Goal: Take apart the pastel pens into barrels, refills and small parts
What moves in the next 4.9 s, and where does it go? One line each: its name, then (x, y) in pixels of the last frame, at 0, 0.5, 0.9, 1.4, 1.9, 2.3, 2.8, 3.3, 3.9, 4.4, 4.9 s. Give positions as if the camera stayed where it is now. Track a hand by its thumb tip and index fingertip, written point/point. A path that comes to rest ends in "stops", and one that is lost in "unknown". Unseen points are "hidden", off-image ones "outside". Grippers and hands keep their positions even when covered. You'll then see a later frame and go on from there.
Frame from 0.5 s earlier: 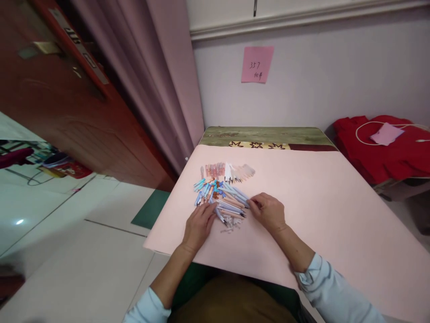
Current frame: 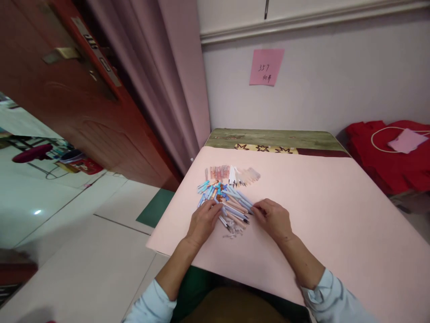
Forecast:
light blue pen barrel: (245, 201) (255, 197) (253, 200) (254, 201) stops
left hand: (219, 212)/(224, 206) (216, 205)/(222, 200) (220, 202)/(227, 196) (196, 204)/(197, 199) (200, 206)/(201, 202) (200, 205)/(202, 202) (196, 203)/(198, 201) (230, 200)/(233, 196) (228, 198)/(237, 198) (194, 195)/(197, 189) (184, 198)/(185, 191)
right hand: (255, 207)/(255, 210) (262, 201)/(262, 204) (262, 204)/(260, 206) (262, 206)/(261, 206) (269, 198)/(264, 200) (270, 200)/(269, 200) (267, 203)/(265, 204) (262, 204)/(262, 205) (262, 204)/(260, 204) (270, 202)/(269, 205) (266, 215)/(266, 218)

